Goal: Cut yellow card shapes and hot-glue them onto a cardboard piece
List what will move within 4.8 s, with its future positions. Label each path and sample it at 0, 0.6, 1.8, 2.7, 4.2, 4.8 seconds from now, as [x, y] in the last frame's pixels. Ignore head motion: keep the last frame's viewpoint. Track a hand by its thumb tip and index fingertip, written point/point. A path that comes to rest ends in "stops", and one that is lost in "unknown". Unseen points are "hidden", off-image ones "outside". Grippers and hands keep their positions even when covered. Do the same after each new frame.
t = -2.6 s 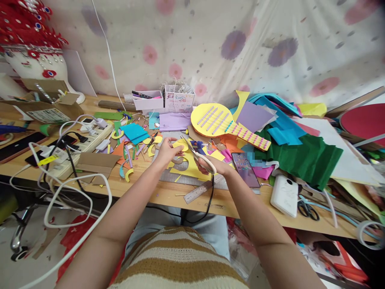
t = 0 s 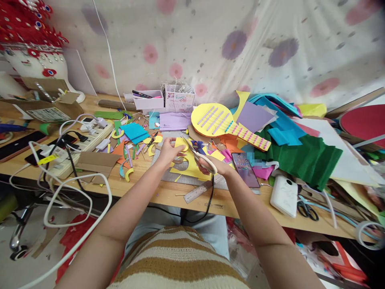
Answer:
white-handled scissors: [200, 157] [201, 157] [201, 157] [204, 161] [193, 161] [190, 159]
curved yellow card piece: [181, 142] [181, 143] [181, 143] [155, 129] [161, 137] [161, 137]
left hand: [187, 146]/[177, 140] [185, 146]/[177, 141] [185, 146]/[177, 141] [156, 133]/[150, 125] [182, 156]/[180, 157] [181, 156]/[181, 156]
right hand: [197, 163]/[201, 166] [200, 161]/[202, 166] [199, 164]/[205, 166] [200, 170]/[206, 169] [190, 170]/[196, 166] [188, 168]/[196, 162]

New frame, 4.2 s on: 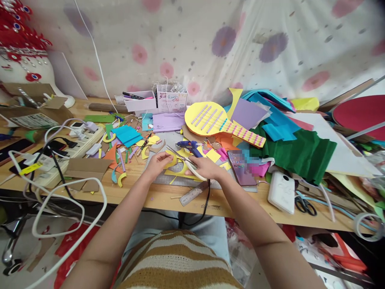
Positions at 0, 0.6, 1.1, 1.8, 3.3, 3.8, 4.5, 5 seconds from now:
left hand: [175, 157]/[173, 159] [175, 158]/[174, 157] [174, 157]/[174, 157] [173, 154]/[171, 157] [171, 152]/[169, 152] stops
right hand: [184, 172]/[191, 167] [182, 170]/[191, 163] [183, 169]/[191, 161] [186, 164]/[193, 162] [180, 167]/[189, 162] stops

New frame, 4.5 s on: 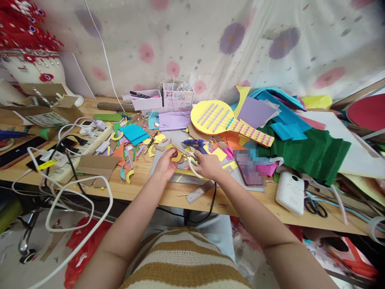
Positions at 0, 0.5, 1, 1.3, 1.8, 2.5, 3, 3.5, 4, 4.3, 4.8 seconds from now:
curved yellow card piece: [177, 156] [177, 154] [176, 154] [174, 151] [174, 149] [170, 149] [171, 150] [171, 150] [173, 152] stops
left hand: [176, 150]/[175, 148] [176, 149]/[175, 148] [175, 150]/[173, 149] [174, 149]/[172, 149] [174, 146]/[171, 147] [172, 149]/[167, 149] [172, 147]/[169, 145] [171, 147]/[171, 142] stops
right hand: [186, 165]/[195, 159] [187, 164]/[196, 159] [187, 164]/[196, 158] [188, 162]/[196, 158] [182, 160]/[190, 157] [181, 165]/[190, 162] [178, 166]/[189, 160] [181, 164]/[189, 161] stops

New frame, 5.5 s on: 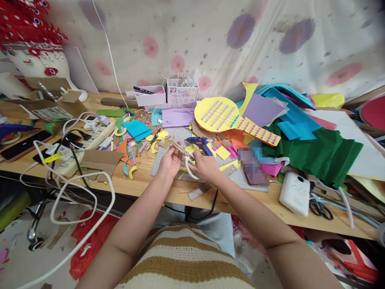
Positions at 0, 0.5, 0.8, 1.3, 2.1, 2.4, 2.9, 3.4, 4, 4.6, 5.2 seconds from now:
curved yellow card piece: [176, 150] [176, 150] [175, 151] [172, 147] [170, 146] [172, 147] [174, 150] [175, 151] [173, 148] [171, 146] [169, 146]
left hand: [175, 146]/[175, 139] [175, 147]/[175, 139] [175, 148]/[173, 142] [174, 148]/[172, 144] [174, 149]/[168, 149] [177, 149]/[171, 149] [178, 150]/[172, 149] [178, 150]/[173, 150] [179, 149]/[173, 149] [179, 149]/[171, 148] [179, 149]/[169, 149]

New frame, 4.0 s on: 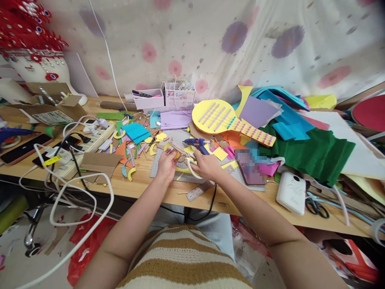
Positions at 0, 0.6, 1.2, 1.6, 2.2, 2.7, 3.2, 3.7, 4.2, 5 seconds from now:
white-handled scissors: [187, 158] [188, 158] [190, 157] [222, 142] [220, 158] stops
curved yellow card piece: [171, 149] [169, 148] [167, 147] [169, 145] [165, 147] [175, 148] [190, 153] [189, 150] [183, 147] [174, 143]
curved brown cardboard piece: hidden hidden hidden hidden hidden [166, 143] [171, 146] [175, 150] [175, 144] [176, 147]
left hand: [177, 151]/[170, 150] [177, 151]/[169, 150] [176, 150]/[167, 150] [173, 149]/[165, 149] [168, 153]/[160, 147] [173, 158]/[169, 150] [176, 154]/[173, 147] [172, 148]/[169, 150] [173, 139]/[171, 140] [173, 141]/[176, 141]
right hand: [187, 161]/[196, 157] [188, 162]/[196, 157] [191, 162]/[198, 157] [222, 149]/[230, 148] [221, 152]/[223, 152] [178, 155]/[181, 158] [192, 163]/[195, 163] [191, 156]/[194, 157] [183, 148]/[187, 149] [181, 151]/[179, 149]

